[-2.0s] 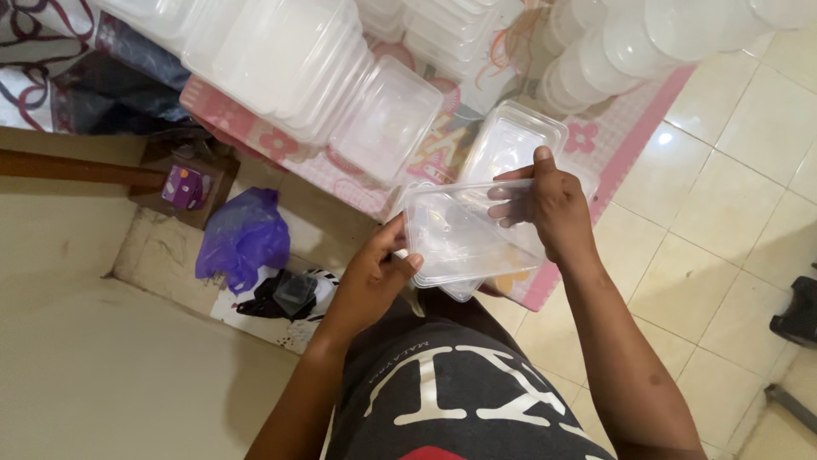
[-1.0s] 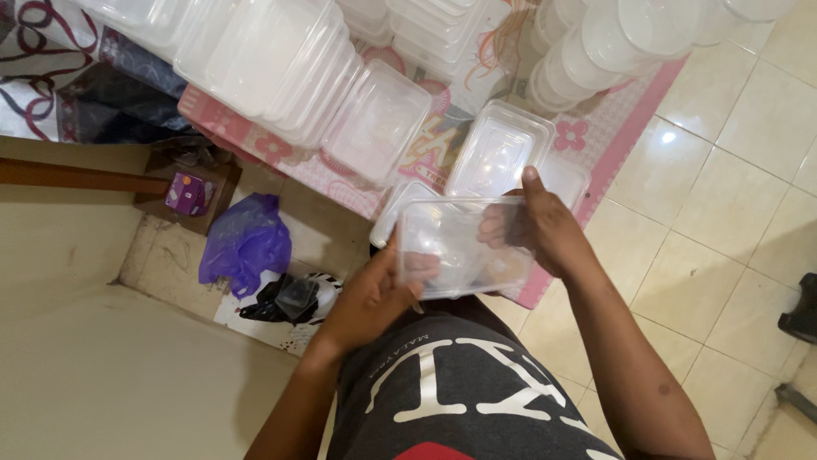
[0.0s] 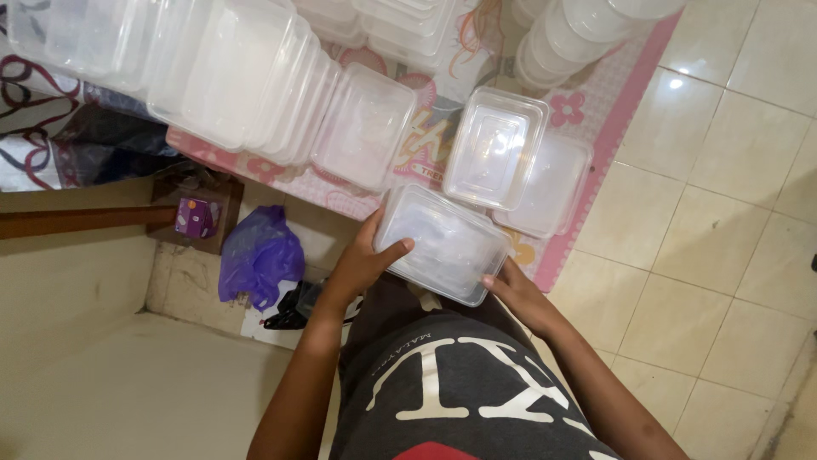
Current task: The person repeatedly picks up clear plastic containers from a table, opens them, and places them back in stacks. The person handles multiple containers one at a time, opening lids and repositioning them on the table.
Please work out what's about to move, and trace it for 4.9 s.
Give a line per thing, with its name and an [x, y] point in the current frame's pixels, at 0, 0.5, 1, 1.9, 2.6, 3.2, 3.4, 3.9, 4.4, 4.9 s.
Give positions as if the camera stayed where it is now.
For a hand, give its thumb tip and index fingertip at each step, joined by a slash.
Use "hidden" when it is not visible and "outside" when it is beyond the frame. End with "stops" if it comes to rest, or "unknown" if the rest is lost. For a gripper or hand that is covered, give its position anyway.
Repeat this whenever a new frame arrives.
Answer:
clear lidded rectangular container: [442, 245] [441, 239] [444, 231] [376, 114] [370, 108] [415, 210] [450, 265] [461, 260] [467, 287] [542, 313]
stack of clear lidded containers: [442, 245] [441, 230] [439, 207] [367, 108] [367, 107] [410, 205] [452, 256] [467, 268] [475, 291] [524, 320]
left hand: [408, 240]/[383, 203] [408, 240]/[393, 212] [399, 245]/[379, 207] [375, 170]/[365, 174] [364, 163]/[360, 162] [387, 232]/[371, 204] [413, 284]/[403, 246] [430, 278]/[395, 241] [426, 306]/[399, 258] [430, 271]/[439, 248]
right hand: [484, 275]/[495, 246] [477, 252]/[476, 233] [486, 240]/[507, 186] [412, 74]/[416, 54] [423, 84]/[433, 50] [453, 220]/[474, 169] [483, 288]/[493, 249] [488, 279]/[504, 252] [493, 299]/[522, 251] [559, 311]/[547, 238]

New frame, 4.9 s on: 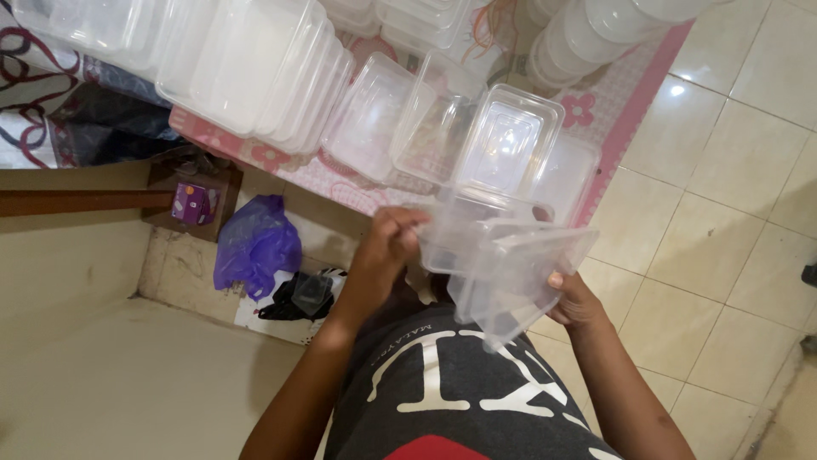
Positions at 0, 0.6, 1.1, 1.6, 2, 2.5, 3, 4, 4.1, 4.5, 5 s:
clear lidded rectangular container: [530, 281] [573, 319] [580, 319] [543, 251] [538, 234] [536, 221] [540, 223] [535, 284] [529, 280] [523, 272] [533, 247]
stack of clear lidded containers: [500, 266] [533, 290] [550, 298] [518, 247] [517, 231] [520, 224] [530, 224] [528, 277] [524, 276] [520, 267] [525, 248]
left hand: [415, 235]/[426, 215] [448, 260]/[442, 239] [478, 299]/[476, 239] [474, 255]/[464, 197] [487, 270]/[447, 182] [499, 270]/[456, 185] [477, 262]/[452, 186] [456, 302]/[463, 209] [456, 301]/[461, 210] [440, 282]/[445, 199] [444, 262]/[445, 189]
right hand: [545, 276]/[536, 209] [564, 265]/[558, 204] [600, 233]/[552, 229] [586, 175]/[576, 170] [568, 149]/[575, 141] [588, 124]/[605, 144] [579, 170]/[621, 134] [579, 246]/[556, 219] [575, 245]/[553, 220] [641, 215]/[557, 199] [566, 230]/[548, 199]

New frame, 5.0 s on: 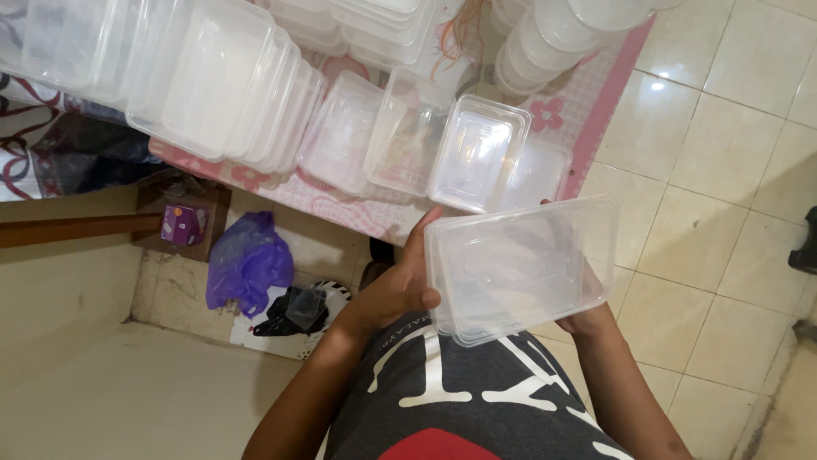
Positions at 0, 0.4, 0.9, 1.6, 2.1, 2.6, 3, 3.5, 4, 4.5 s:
clear lidded rectangular container: [526, 270] [536, 259] [531, 265] [513, 263] [448, 225] [369, 175] [356, 163] [361, 157] [373, 156] [387, 145]
stack of clear lidded containers: [517, 271] [527, 260] [525, 265] [507, 264] [447, 226] [374, 177] [361, 164] [365, 159] [375, 159] [387, 151]
clear lidded rectangular container: [408, 133] [408, 133] [372, 134] [338, 130] [343, 145] hidden hidden hidden hidden hidden
left hand: [433, 296]/[434, 211] [365, 182]/[343, 161] [325, 168]/[324, 166] [310, 176]/[288, 176] [359, 285]/[346, 225] [348, 255]/[320, 213] [355, 235]/[330, 212] [361, 232]/[312, 204] [373, 227]/[323, 192] [377, 226]/[318, 190]
right hand: [559, 249]/[540, 214] [566, 248]/[550, 211] [565, 250]/[542, 221] [537, 258]/[531, 204] [487, 181]/[469, 157] [469, 120]/[433, 109] [452, 111]/[416, 108] [435, 167]/[454, 127] [433, 165]/[445, 128] [453, 184]/[465, 147]

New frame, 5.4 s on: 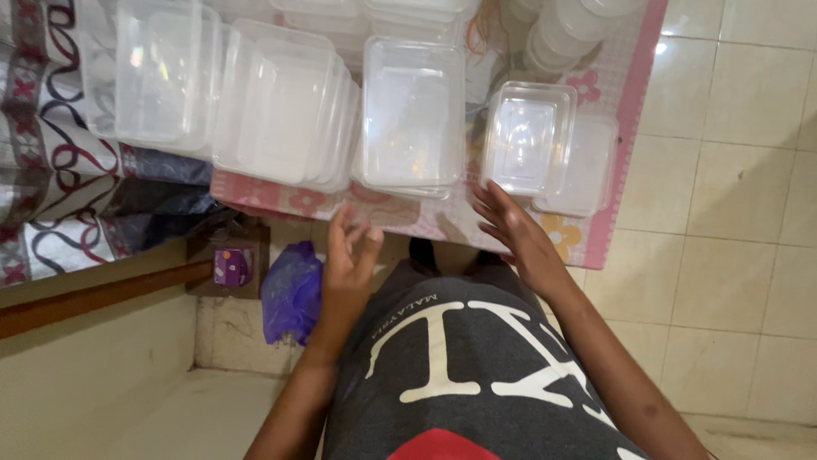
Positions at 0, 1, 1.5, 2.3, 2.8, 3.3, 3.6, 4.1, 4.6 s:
clear lidded rectangular container: [412, 112] [400, 116] [388, 132] [272, 136] stops
stack of clear lidded containers: [412, 121] [401, 123] [388, 139] [302, 146] stops
nested stack of open clear containers: [529, 138] [529, 138] [529, 138] [529, 138] [499, 153] [482, 196] [459, 214] [455, 202] [449, 186]
stack of clear rectangular lids: [577, 165] [577, 165] [577, 165] [577, 165] [549, 182] [542, 194] [514, 203] [509, 170] [516, 155]
left hand: [377, 239]/[350, 208] [391, 224]/[358, 181] [384, 234]/[351, 195] [436, 225]/[420, 204] [431, 197]/[414, 170] [419, 235]/[403, 210] [414, 249]/[397, 222] [451, 243]/[425, 215] [450, 231]/[424, 201]
right hand: [514, 211]/[491, 182] [463, 177]/[449, 156] [470, 185]/[457, 166] [573, 187]/[591, 173] [520, 210]/[553, 199] [518, 216]/[545, 199] [508, 216]/[530, 200] [536, 175]/[552, 160] [565, 142]/[571, 143]

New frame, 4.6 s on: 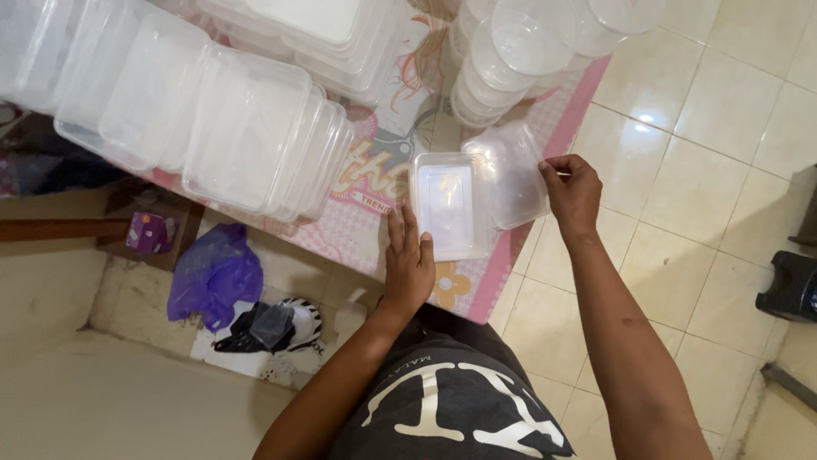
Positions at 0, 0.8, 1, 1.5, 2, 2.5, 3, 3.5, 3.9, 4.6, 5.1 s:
nested stack of open clear containers: [452, 206] [486, 195] [495, 192] [540, 213] stops
stack of clear rectangular lids: [509, 178] [531, 170] [548, 165] [576, 174] stops
clear rectangular lid: [509, 174] [522, 166] [533, 161] [539, 188] [547, 196] [542, 243] [526, 265] [518, 266] [519, 268] [522, 246] [508, 248]
clear rectangular container: hidden hidden hidden [528, 199] [540, 206] [541, 248] [526, 269] [520, 270] [521, 272] [515, 252] [509, 250]
left hand: [428, 237]/[405, 204] [439, 228]/[416, 200] [446, 227]/[419, 202] [539, 230]/[500, 188] [568, 248]/[516, 196] [515, 304]/[505, 227] [501, 299]/[485, 244] [488, 299]/[470, 253] [485, 297]/[471, 254] [511, 318]/[484, 266] [482, 300]/[447, 254]
right hand: [544, 164]/[549, 165] [566, 150]/[576, 152] [575, 151]/[585, 147] [548, 217]/[552, 162] [563, 214]/[558, 153] [562, 183]/[535, 151] [547, 188]/[515, 189] [547, 193]/[513, 199] [552, 191]/[517, 194] [566, 164]/[527, 173] [552, 177]/[520, 166]

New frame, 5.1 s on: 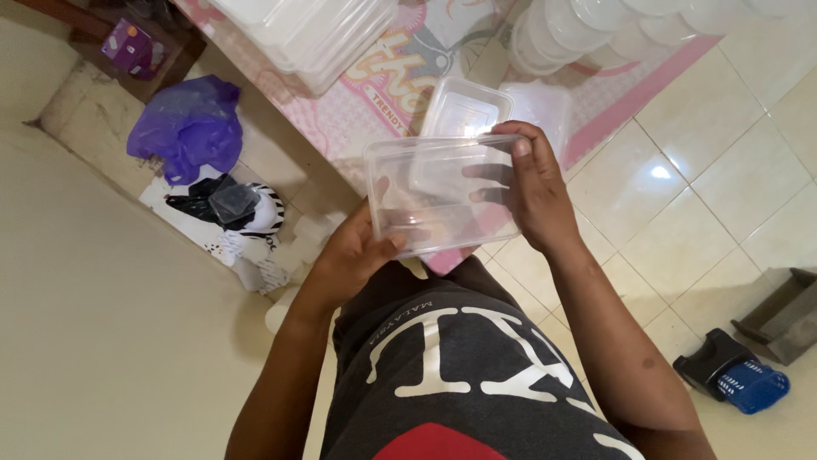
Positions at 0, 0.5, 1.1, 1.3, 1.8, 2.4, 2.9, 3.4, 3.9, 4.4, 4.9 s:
clear rectangular lid: [449, 195] [452, 185] [451, 182] [449, 182] [449, 191] [440, 207] [442, 206] [427, 226] [356, 137] [374, 97] [379, 81]
clear rectangular container: [449, 198] [452, 188] [451, 185] [449, 185] [449, 194] [440, 212] [442, 210] [427, 227] [356, 138] [374, 99] [379, 82]
left hand: [402, 235]/[389, 180] [408, 232]/[403, 194] [422, 249]/[398, 187] [414, 245]/[397, 191] [391, 270]/[391, 196] [360, 197]/[379, 183] [363, 180]/[376, 158] [389, 247]/[361, 195] [334, 170]/[317, 166] [359, 130]/[340, 134] [373, 140]/[354, 137]
right hand: [522, 138]/[498, 119] [534, 150]/[495, 142] [528, 142]/[496, 141] [527, 143]/[494, 142] [530, 142]/[497, 140] [525, 154]/[502, 145] [526, 161]/[492, 163] [489, 160]/[464, 166] [477, 172]/[456, 165] [463, 190]/[448, 180] [513, 165]/[517, 154]

